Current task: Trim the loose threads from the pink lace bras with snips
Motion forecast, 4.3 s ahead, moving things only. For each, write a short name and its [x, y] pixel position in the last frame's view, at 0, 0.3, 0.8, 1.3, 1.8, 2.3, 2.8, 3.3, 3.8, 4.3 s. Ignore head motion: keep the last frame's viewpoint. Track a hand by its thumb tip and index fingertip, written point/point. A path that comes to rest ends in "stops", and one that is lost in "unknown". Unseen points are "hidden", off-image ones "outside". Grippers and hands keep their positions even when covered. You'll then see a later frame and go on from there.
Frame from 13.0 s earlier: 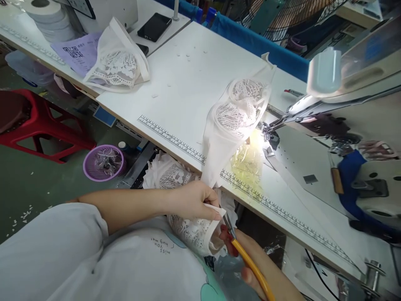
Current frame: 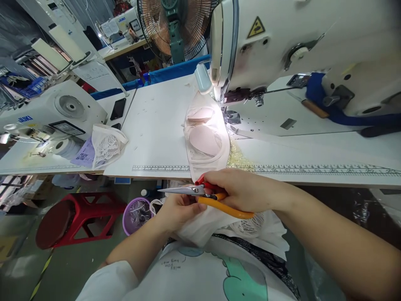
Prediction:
red and yellow scissors: [206, 196] [227, 195] [233, 228] [229, 226] [274, 205] [262, 215] [251, 223] [241, 222] [261, 224] [233, 233]
pale pink lace bra: [210, 224] [206, 224] [203, 217] [200, 218] [221, 222] [217, 220] [215, 225] [203, 225] [207, 239] [194, 227]
left hand: [213, 207]/[204, 205] [208, 203]/[204, 205] [211, 202]/[202, 206] [208, 203]/[199, 207] [215, 219]/[214, 209] [189, 213]/[195, 211] [199, 220]/[202, 220] [184, 214]/[190, 211] [187, 218]/[186, 212] [184, 205]/[175, 204]
right hand: [216, 200]/[218, 197] [220, 210]/[224, 199] [234, 247]/[238, 245] [225, 241]/[235, 239] [240, 224]/[241, 204] unknown

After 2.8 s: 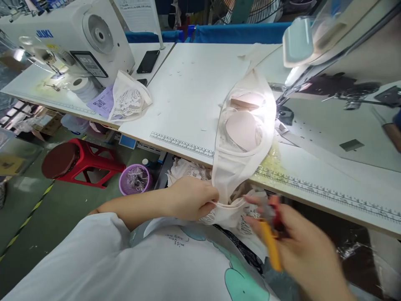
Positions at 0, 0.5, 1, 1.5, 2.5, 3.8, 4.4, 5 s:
red and yellow scissors: [269, 227] [253, 221] [277, 231] [240, 228] [249, 230] [236, 223] [266, 234] [279, 240]
pale pink lace bra: [226, 215] [212, 210] [216, 225] [204, 209] [208, 218] [198, 203] [195, 194] [208, 204]
left hand: [210, 205]/[212, 206] [199, 195]/[204, 194] [212, 202]/[205, 194] [204, 187]/[193, 182] [216, 201]/[210, 197] [196, 177]/[192, 176] [184, 163]/[177, 161] [199, 178]/[195, 176]
right hand: [248, 220]/[253, 206] [235, 219]/[244, 220] [240, 234]/[251, 237] [223, 221]/[230, 225] [230, 229]/[238, 234] [221, 218]/[229, 223] [252, 230]/[252, 227] [262, 237]/[268, 232]

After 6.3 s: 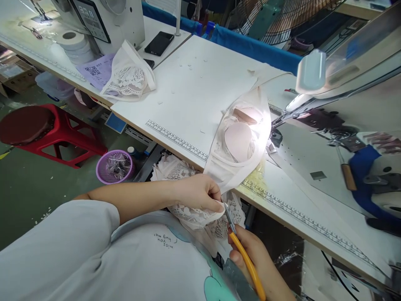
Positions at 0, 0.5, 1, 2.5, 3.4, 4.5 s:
red and yellow scissors: [234, 237] [243, 229] [204, 221] [243, 235] [259, 249] [266, 266]
pale pink lace bra: [200, 217] [196, 213] [180, 205] [200, 211] [237, 236] [211, 226]
left hand: [223, 211]/[215, 208] [220, 206]/[212, 203] [191, 187]/[182, 185] [190, 185]/[190, 189] [243, 234]/[238, 237] [190, 212]/[187, 209]
right hand: [233, 255]/[235, 251] [223, 230]/[226, 226] [198, 218]/[205, 223] [233, 225]/[234, 232] [243, 238]/[246, 237] [242, 251]/[244, 253]

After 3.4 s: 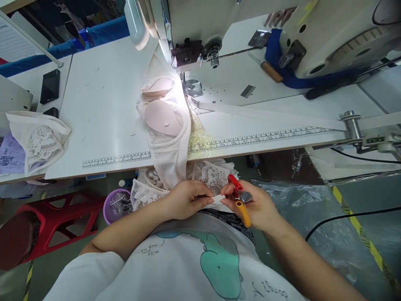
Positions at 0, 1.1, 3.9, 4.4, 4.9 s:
red and yellow scissors: [238, 199] [249, 210] [238, 230] [227, 192] hidden
pale pink lace bra: [214, 203] [193, 211] [188, 215] [210, 205] [197, 201]
left hand: [214, 200]/[215, 204] [168, 215]/[167, 213] [153, 215]/[157, 217] [208, 199]/[205, 198] [195, 187]/[187, 191]
right hand: [222, 200]/[225, 196] [229, 211]/[231, 211] [224, 228]/[222, 230] [206, 197]/[213, 192] unknown

